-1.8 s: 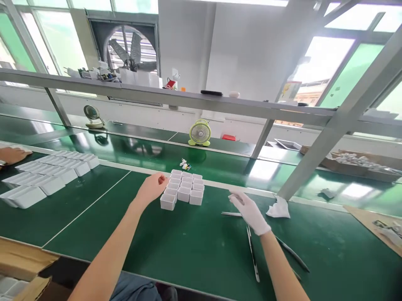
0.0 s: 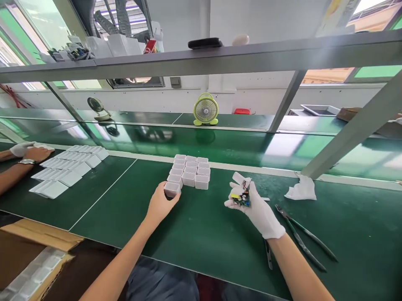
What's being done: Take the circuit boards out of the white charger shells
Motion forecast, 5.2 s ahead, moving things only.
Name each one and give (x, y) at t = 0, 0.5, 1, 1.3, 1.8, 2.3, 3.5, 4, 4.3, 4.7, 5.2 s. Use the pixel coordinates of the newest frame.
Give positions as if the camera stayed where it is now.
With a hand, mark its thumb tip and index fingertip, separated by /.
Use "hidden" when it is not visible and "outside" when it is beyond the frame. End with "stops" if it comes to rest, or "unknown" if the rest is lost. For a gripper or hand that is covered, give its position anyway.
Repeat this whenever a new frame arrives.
circuit board with white plug cap: (241, 194) (247, 194) (238, 223) (238, 226) (236, 223) (237, 224) (237, 225) (236, 221) (235, 218) (234, 222) (232, 221)
white charger shell: (171, 190) (214, 203) (209, 213) (209, 213) (210, 212) (210, 212) (211, 214) (212, 213) (211, 211) (211, 213) (212, 216)
left hand: (179, 195)/(171, 187) (214, 214)/(215, 193) (206, 224)/(214, 196) (208, 223)/(214, 194) (210, 223)/(216, 194) (211, 225)/(216, 195) stops
right hand: (252, 181)/(232, 182) (253, 194)/(242, 180) (225, 239)/(234, 201) (226, 233)/(228, 202) (227, 233)/(231, 200) (225, 246)/(228, 199) (226, 226)/(227, 200) unknown

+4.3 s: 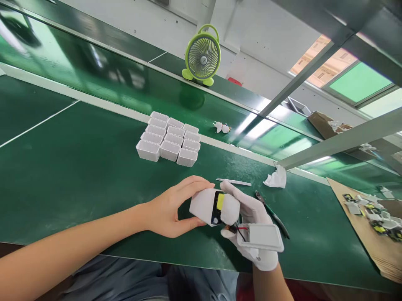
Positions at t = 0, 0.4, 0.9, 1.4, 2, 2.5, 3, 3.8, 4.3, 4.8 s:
circuit board with white plug cap: (229, 212) (226, 215) (224, 215) (214, 198) (198, 185) (198, 188) (199, 191) (199, 198) hidden hidden
white charger shell: (205, 207) (204, 208) (203, 210) (202, 196) (201, 195) (200, 195) (198, 195) (191, 197) (214, 203) (214, 200)
left hand: (204, 223)/(219, 189) (202, 221)/(217, 190) (200, 224)/(218, 192) (197, 204)/(209, 175) (203, 188)/(200, 169) (200, 205)/(209, 200) (204, 207)/(210, 182) (173, 175)/(186, 166) (204, 217)/(216, 186) (204, 214)/(215, 182)
right hand: (221, 224)/(225, 187) (216, 234)/(229, 193) (216, 228)/(225, 192) (210, 202)/(215, 183) (193, 198)/(198, 185) (199, 199)/(201, 180) (205, 199)/(201, 187) (204, 204)/(200, 208) (223, 196)/(212, 185) (215, 195)/(206, 187)

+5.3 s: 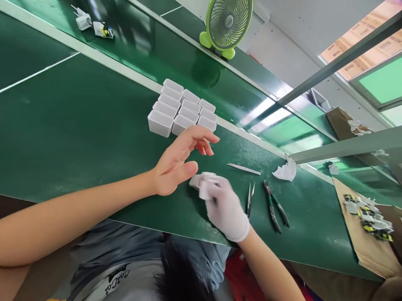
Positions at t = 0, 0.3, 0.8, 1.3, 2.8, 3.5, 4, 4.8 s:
circuit board with white plug cap: hidden (222, 174) (226, 179) (229, 181) (229, 199) (221, 192) hidden hidden
white charger shell: (224, 180) (208, 181) (239, 184) (239, 183) (248, 199) (240, 195) hidden hidden
white charger shell: (202, 135) (202, 135) (202, 135) (202, 135) (202, 135) (202, 135) (202, 135) (197, 164)
circuit board with white plug cap: hidden hidden hidden hidden (309, 136) (309, 136) (309, 136) (275, 122)
left hand: (196, 168)/(218, 141) (208, 184)/(226, 148) (218, 211)/(249, 176) (221, 204)/(236, 167) (215, 190)/(229, 188) (212, 183)/(219, 184) (202, 142)/(205, 137) (201, 170)/(196, 163)

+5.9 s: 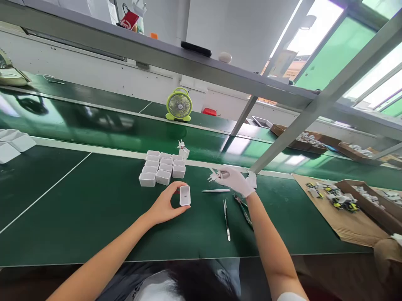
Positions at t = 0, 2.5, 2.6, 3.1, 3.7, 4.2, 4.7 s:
white charger shell: (185, 196) (216, 189) (216, 189) (217, 187) (210, 200) (207, 213) (208, 211)
circuit board with white plug cap: hidden (238, 197) (238, 197) (238, 197) (222, 213) (204, 205) (206, 210)
left hand: (188, 204)/(188, 186) (208, 198)/(222, 169) (209, 198)/(223, 169) (210, 198)/(223, 169) (207, 214)/(219, 182) (199, 218)/(206, 197) (205, 219)/(206, 216)

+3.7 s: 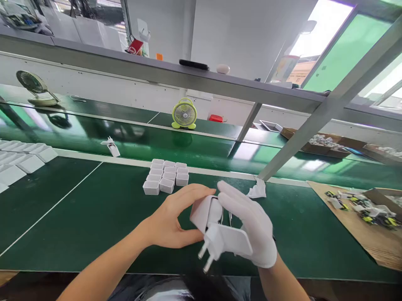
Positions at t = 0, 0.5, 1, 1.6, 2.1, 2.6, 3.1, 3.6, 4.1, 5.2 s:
white charger shell: (203, 213) (209, 226) (210, 225) (210, 224) (223, 231) (212, 235) (201, 236) (217, 227) (211, 234) (203, 234)
circuit board with white plug cap: (217, 228) (206, 216) (208, 222) (210, 217) (240, 231) (218, 230) (226, 225) (235, 220) (224, 218) (190, 230)
left hand: (204, 228)/(215, 194) (200, 230)/(208, 207) (206, 231)/(208, 229) (204, 224)/(201, 204) (196, 212)/(197, 202) (197, 213)/(199, 207) (192, 251)/(200, 215) (186, 242)/(194, 211) (199, 250)/(207, 220) (184, 253)/(191, 218)
right hand: (207, 239)/(221, 198) (209, 231)/(211, 215) (212, 230)/(212, 218) (217, 230)/(212, 225) (224, 238)/(222, 234) (218, 243)/(214, 236) (203, 226)/(199, 223) (219, 235)/(228, 233) (217, 235)/(221, 228) (205, 244)/(197, 228)

